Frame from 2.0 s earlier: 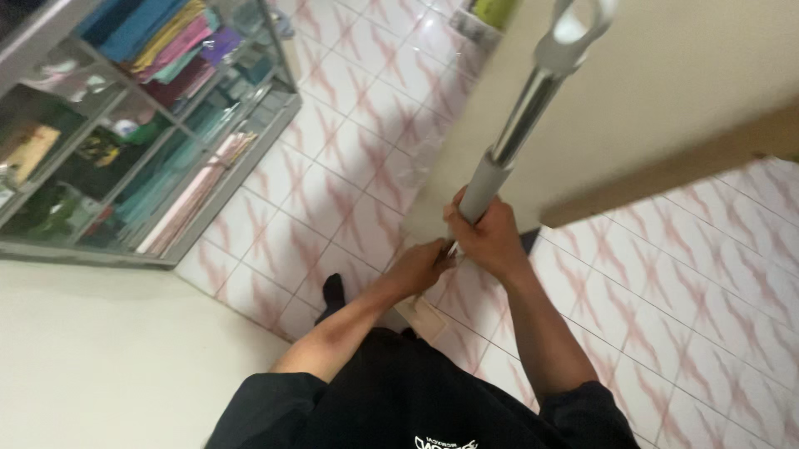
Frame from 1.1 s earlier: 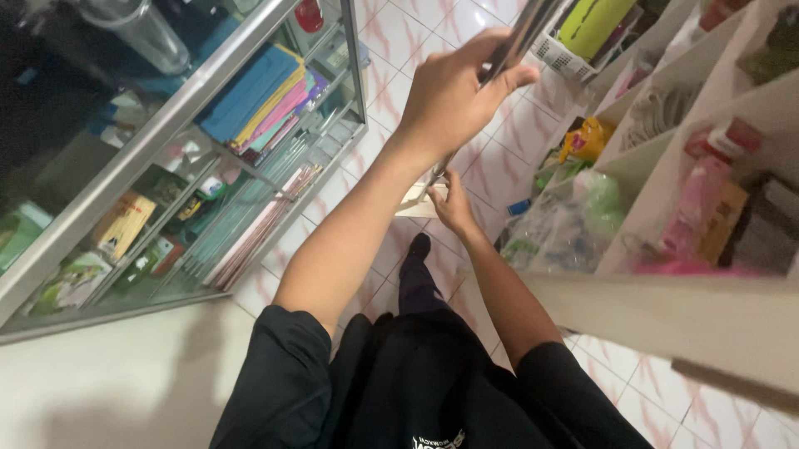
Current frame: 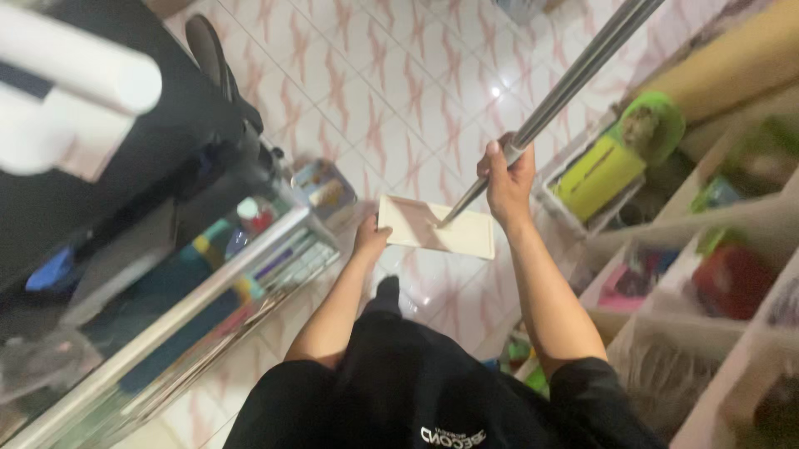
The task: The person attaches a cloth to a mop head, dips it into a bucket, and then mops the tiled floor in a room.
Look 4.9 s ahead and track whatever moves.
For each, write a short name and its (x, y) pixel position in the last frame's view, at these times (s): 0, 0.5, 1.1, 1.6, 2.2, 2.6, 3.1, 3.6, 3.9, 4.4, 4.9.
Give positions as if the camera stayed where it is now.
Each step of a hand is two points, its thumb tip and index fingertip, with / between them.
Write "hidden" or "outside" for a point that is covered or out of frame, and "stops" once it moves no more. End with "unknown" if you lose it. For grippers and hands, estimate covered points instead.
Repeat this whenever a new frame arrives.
flat mop with metal handle and cream head: (509, 155) (475, 40) outside outside outside (234, 8) (203, 13) (203, 21) (214, 65) (263, 91) (271, 120)
left hand: (391, 230)/(387, 221) (428, 122)/(421, 120) (384, 59)/(368, 56) (323, 45)/(303, 61) (320, 50)/(308, 82) (347, 109)/(339, 126) (363, 123)/(372, 141) (331, 81)/(326, 104) (324, 108)/(318, 126) (319, 150)/(314, 160) (318, 158)/(314, 162)
right hand: (493, 146)/(501, 146) (463, 25)/(469, 24) outside outside outside outside outside outside (230, 23)/(221, 23) (265, 94)/(247, 94) (272, 123)/(262, 126)

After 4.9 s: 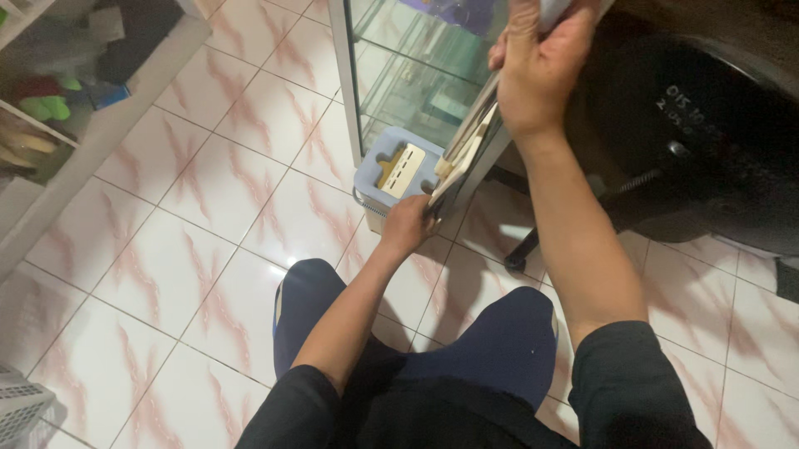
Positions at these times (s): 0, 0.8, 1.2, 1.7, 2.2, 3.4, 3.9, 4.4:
flat mop with metal handle and cream head: (531, 40) (461, 133) (538, 55) (482, 112) (545, 60) (485, 123) (554, 79) (483, 123)
left hand: (431, 215)/(433, 200) (439, 231)/(421, 183) (439, 227)/(432, 184) (438, 227)/(427, 183) (438, 227)/(434, 198) stops
right hand: outside (445, 119)/(458, 121) (525, 12)/(539, 17) (460, 99)/(475, 99) (528, 36)/(548, 25) (466, 110)/(478, 113) (530, 58)/(546, 63) (466, 108)/(476, 112)

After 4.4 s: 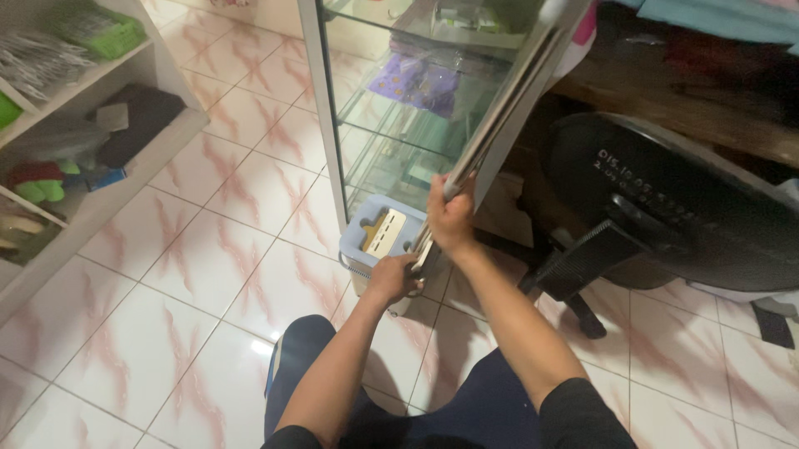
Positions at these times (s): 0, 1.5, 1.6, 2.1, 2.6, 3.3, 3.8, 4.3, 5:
flat mop with metal handle and cream head: (451, 190) (518, 138) (503, 149) (462, 174) (490, 138) (540, 129) (549, 129) (547, 126) (633, 44)
left hand: (421, 286)/(417, 258) (421, 285)/(418, 264) (421, 286)/(415, 273) (420, 287)/(416, 270) (421, 287)/(419, 271) (420, 288)/(418, 274) (422, 287)/(417, 275) (422, 286)/(417, 275) (390, 304)/(372, 276)
right hand: (434, 179)/(444, 181) (493, 122)/(506, 129) (479, 136)/(492, 139) (441, 165)/(455, 166) (467, 130)/(483, 131) (523, 110)/(537, 119) (530, 110)/(544, 120) (521, 115)/(537, 120) (490, 128)/(501, 125)

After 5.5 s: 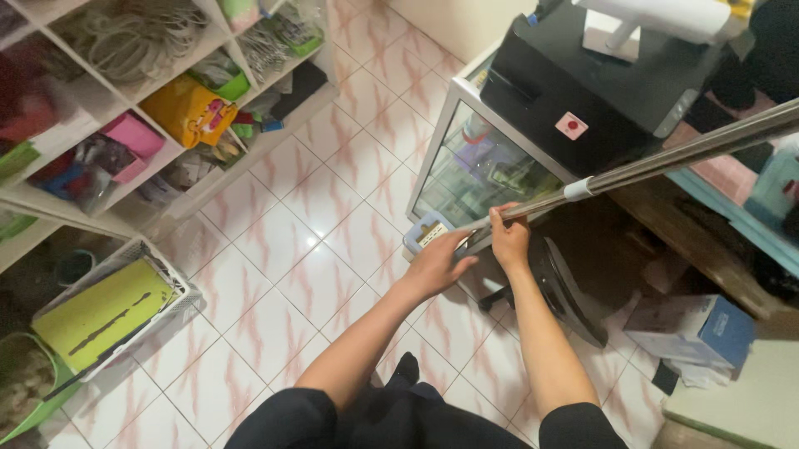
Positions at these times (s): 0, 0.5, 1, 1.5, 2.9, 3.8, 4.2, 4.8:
flat mop with metal handle and cream head: (562, 195) (436, 106) (373, 33) outside outside outside outside outside
left hand: (473, 261)/(466, 229) (417, 116)/(416, 95) (359, 83)/(366, 71) outside outside outside outside outside
right hand: (492, 211)/(498, 210) (417, 139)/(422, 122) outside outside outside outside outside outside

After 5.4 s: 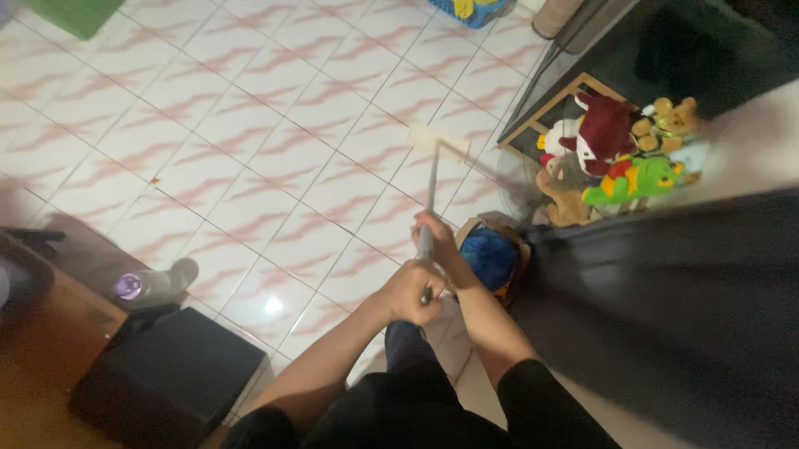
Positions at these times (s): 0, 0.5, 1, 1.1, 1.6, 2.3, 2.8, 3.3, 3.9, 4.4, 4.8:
flat mop with metal handle and cream head: (429, 206) (466, 134) (412, 256) (415, 258) (397, 299) (437, 253) (433, 216) (283, 325) (324, 292) (327, 267) (446, 126)
left hand: (436, 304)/(425, 299) (478, 187)/(469, 203) (409, 359)/(374, 359) (409, 338)/(383, 353) (377, 370)/(352, 391) (424, 323)/(398, 334) (414, 277)/(397, 286) (226, 420)/outside (289, 380)/(275, 393) (296, 337)/(255, 358) (444, 186)/(434, 189)
right hand: (414, 233)/(416, 227) (443, 165)/(454, 158) (390, 268)/(395, 265) (395, 268)/(398, 264) (377, 303)/(382, 297) (408, 265)/(417, 265) (405, 241)/(416, 230) (257, 338)/(271, 336) (318, 296)/(318, 294) (305, 278)/(318, 280) (421, 156)/(428, 154)

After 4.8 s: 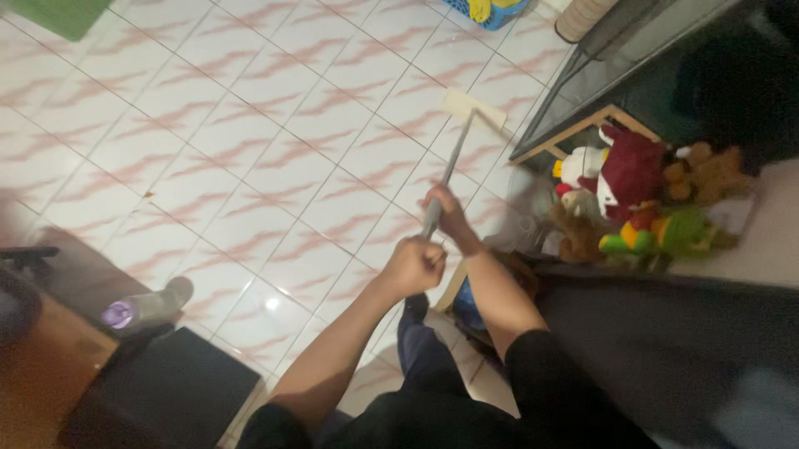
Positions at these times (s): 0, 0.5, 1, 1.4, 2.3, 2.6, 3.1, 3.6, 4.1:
flat mop with metal handle and cream head: (446, 181) (460, 156) (272, 338) (271, 319) (386, 55) (294, 107) (143, 184) (321, 49) outside
left hand: (438, 263)/(427, 267) (456, 223)/(448, 230) outside outside (369, 116)/(363, 118) (243, 174)/(229, 178) (18, 270)/outside (291, 119)/(273, 119) (349, 54)/(338, 56)
right hand: (419, 202)/(426, 201) (439, 187)/(443, 174) (267, 360)/(268, 339) (275, 330)/(282, 323) (378, 92)/(382, 88) (284, 144)/(285, 150) (142, 224)/(165, 223) (308, 105)/(313, 95) (366, 44)/(363, 43)

